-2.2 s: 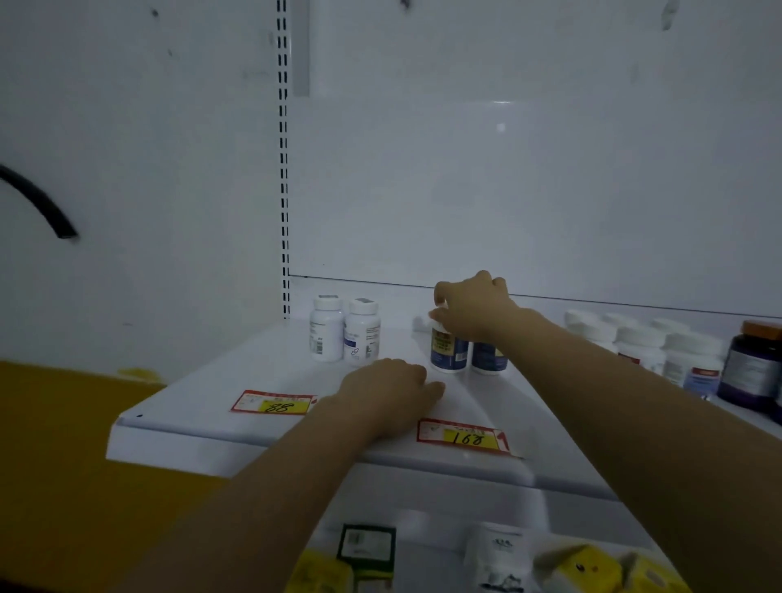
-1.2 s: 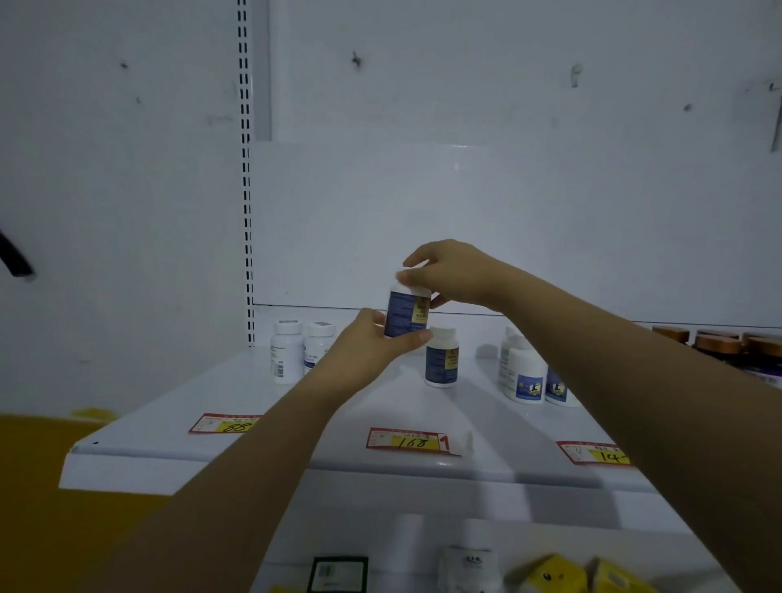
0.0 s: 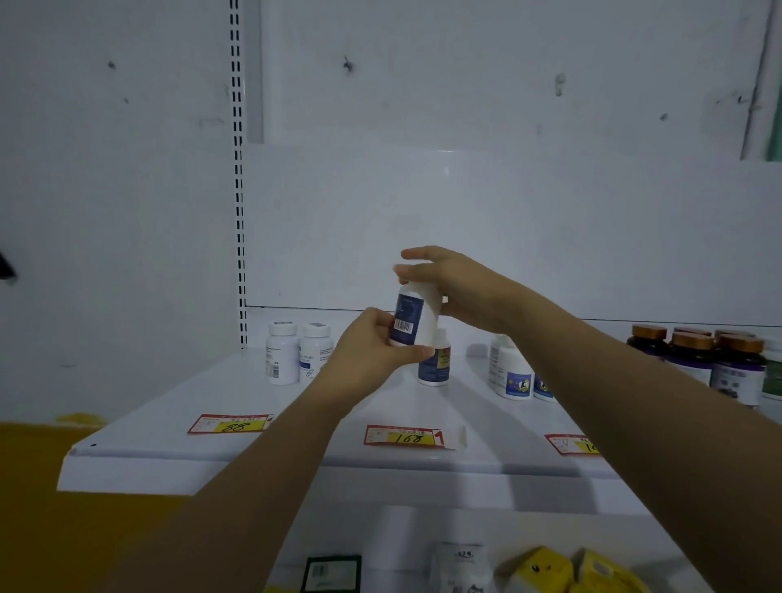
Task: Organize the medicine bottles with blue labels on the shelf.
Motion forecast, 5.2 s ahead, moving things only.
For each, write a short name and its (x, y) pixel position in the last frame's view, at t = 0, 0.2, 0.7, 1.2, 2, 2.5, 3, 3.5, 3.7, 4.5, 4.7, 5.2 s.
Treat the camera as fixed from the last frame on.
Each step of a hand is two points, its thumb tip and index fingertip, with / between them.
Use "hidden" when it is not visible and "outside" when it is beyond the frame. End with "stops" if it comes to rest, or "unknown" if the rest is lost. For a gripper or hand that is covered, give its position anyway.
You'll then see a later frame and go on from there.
medicine bottle with dark blue label: (415, 312) (410, 308) (402, 303) (387, 296) (426, 313) (403, 304) (388, 344) (392, 357) (398, 361) stops
medicine bottle with dark blue label: (434, 361) (434, 361) (434, 361) (434, 361) (434, 361) (434, 361) (434, 361) (434, 361) (434, 361) (444, 342) (443, 322) (442, 311)
left hand: (432, 340)/(404, 317) (430, 332)/(400, 311) (426, 326)/(401, 306) (397, 320)/(378, 279) (429, 279)/(414, 315) (419, 320)/(386, 306) (379, 388)/(378, 364) (378, 389)/(374, 394) (377, 388)/(374, 394) (380, 388)/(373, 374) (404, 361)/(388, 334) (470, 330)/(428, 308)
right hand: (395, 271)/(395, 257) (400, 270)/(401, 252) (406, 266)/(404, 254) (385, 313)/(387, 268) (410, 278)/(422, 299) (389, 270)/(417, 273) (371, 329)/(389, 312) (372, 326)/(407, 319) (376, 317)/(409, 318) (432, 319)/(434, 305) (430, 301)/(432, 276) (420, 274)/(439, 278)

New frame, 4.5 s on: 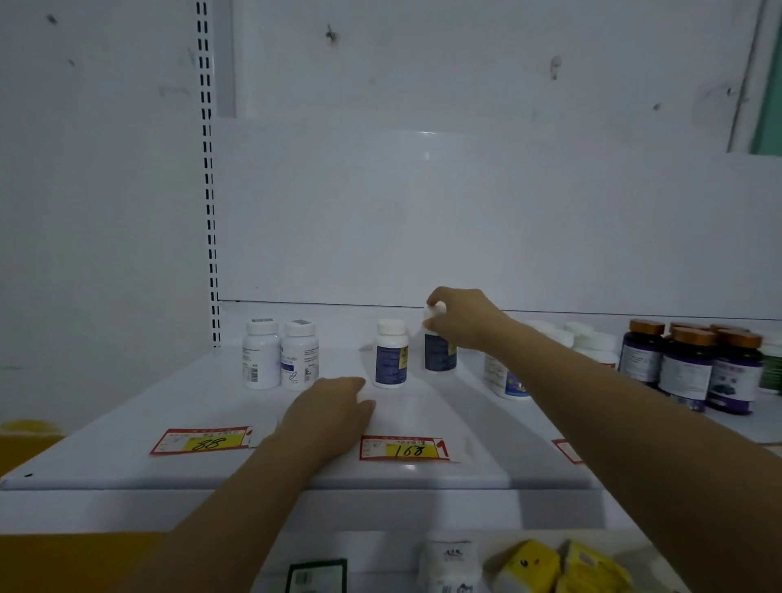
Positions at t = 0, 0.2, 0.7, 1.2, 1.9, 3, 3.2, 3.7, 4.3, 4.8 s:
medicine bottle with dark blue label: (440, 340) (443, 320) (450, 311) (459, 315) (460, 311) (431, 287) (448, 285) (446, 299) (426, 352) (425, 359)
left hand: (373, 393)/(364, 377) (401, 363)/(382, 333) (477, 330)/(429, 306) (483, 341)/(438, 306) (470, 333)/(442, 304) (443, 318)/(421, 275) (449, 270)/(437, 291) (447, 324)/(410, 286) (369, 437)/(395, 385) (385, 418)/(383, 382)
right hand: (428, 316)/(429, 300) (428, 297)/(429, 269) (421, 268)/(440, 271) (434, 270)/(444, 236) (447, 270)/(436, 253) (420, 287)/(413, 243) (435, 237)/(432, 254) (436, 270)/(441, 251) (406, 328)/(430, 315) (408, 332)/(439, 312)

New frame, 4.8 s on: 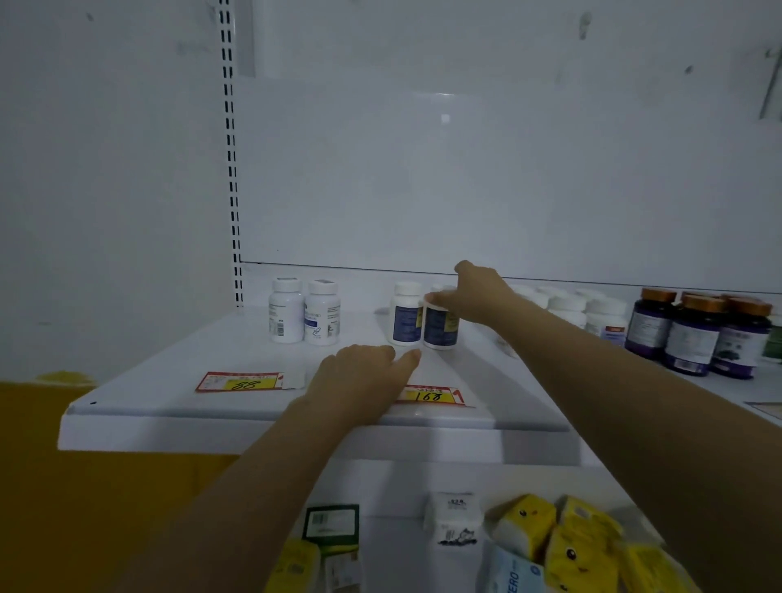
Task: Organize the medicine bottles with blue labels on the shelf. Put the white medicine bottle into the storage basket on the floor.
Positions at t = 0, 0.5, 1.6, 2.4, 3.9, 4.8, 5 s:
white medicine bottle: (533, 302) (533, 302) (577, 315) (671, 289) (689, 305) (704, 310) (674, 303)
left hand: (405, 369)/(401, 337) (553, 332)/(515, 343) (571, 348)/(521, 315) (627, 310)/(571, 284) (647, 338)/(593, 308) (655, 347)/(596, 312) (627, 340)/(567, 302)
right hand: (426, 292)/(456, 275) (543, 276)/(553, 271) (533, 277)/(531, 269) (608, 245)/(580, 233) (608, 250)/(588, 252) (628, 273)/(603, 253) (609, 269)/(579, 240)

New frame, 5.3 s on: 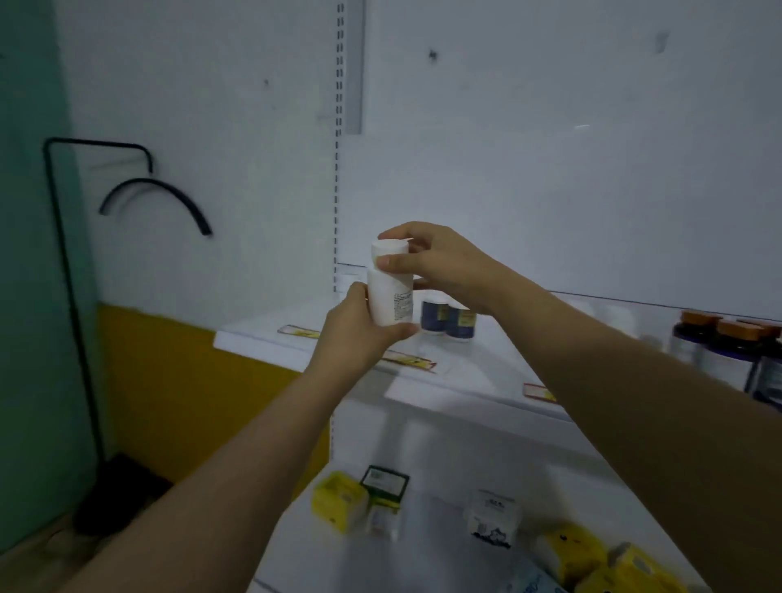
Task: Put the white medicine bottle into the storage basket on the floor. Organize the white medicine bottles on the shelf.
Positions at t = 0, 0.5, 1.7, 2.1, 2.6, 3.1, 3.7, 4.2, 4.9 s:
white medicine bottle: (390, 284) (5, 329) (135, 347) (171, 438) (202, 525) (211, 546) (203, 527) (203, 527) hidden
left hand: (420, 322)/(384, 292) (88, 378)/(34, 374) (138, 382)/(127, 374) (170, 459)/(163, 456) (190, 543)/(184, 536) (196, 552)/(194, 538) (165, 444)/(161, 436) (142, 337)/(139, 326) (233, 282)/(247, 267)
right hand: (378, 260)/(378, 241) (12, 299)/(29, 275) (139, 347)/(149, 339) (172, 438)/(182, 430) (204, 523)/(212, 513) (211, 548)/(221, 535) (177, 434)/(187, 424) (165, 323)/(181, 320) (257, 270)/(283, 269)

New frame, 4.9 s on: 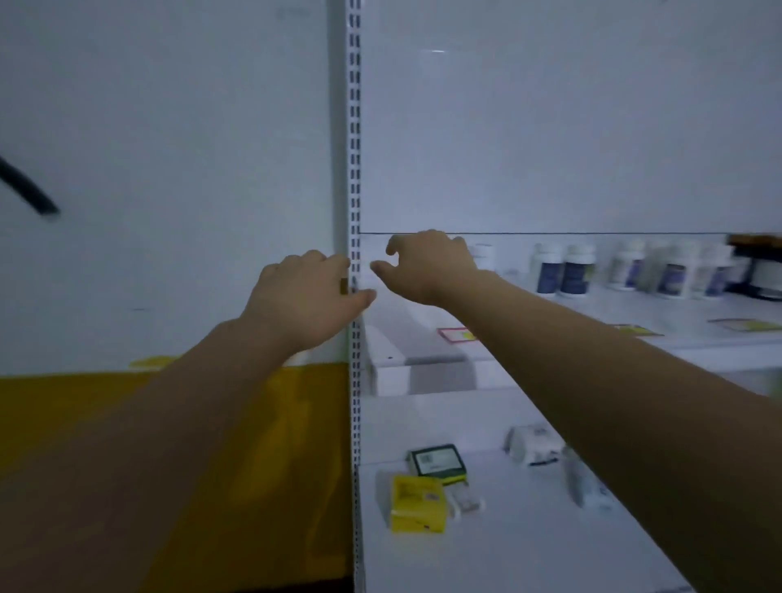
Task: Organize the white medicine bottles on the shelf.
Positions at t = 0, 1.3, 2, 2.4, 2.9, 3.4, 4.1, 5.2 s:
white medicine bottle: hidden (734, 264) (734, 264) (731, 266) outside outside outside outside
left hand: (378, 283)/(350, 254) (768, 262)/(718, 257) (722, 296)/(673, 288) (712, 291)/(663, 296) (750, 275)/(707, 249) (767, 265)/(713, 247) outside/(724, 243) outside/(746, 239)
right hand: (374, 257)/(390, 250) (780, 236)/(763, 226) (710, 238)/(691, 229) (686, 238)/(674, 233) (753, 220)/(728, 211) (754, 215)/(722, 210) (769, 207)/(727, 197) outside/(756, 190)

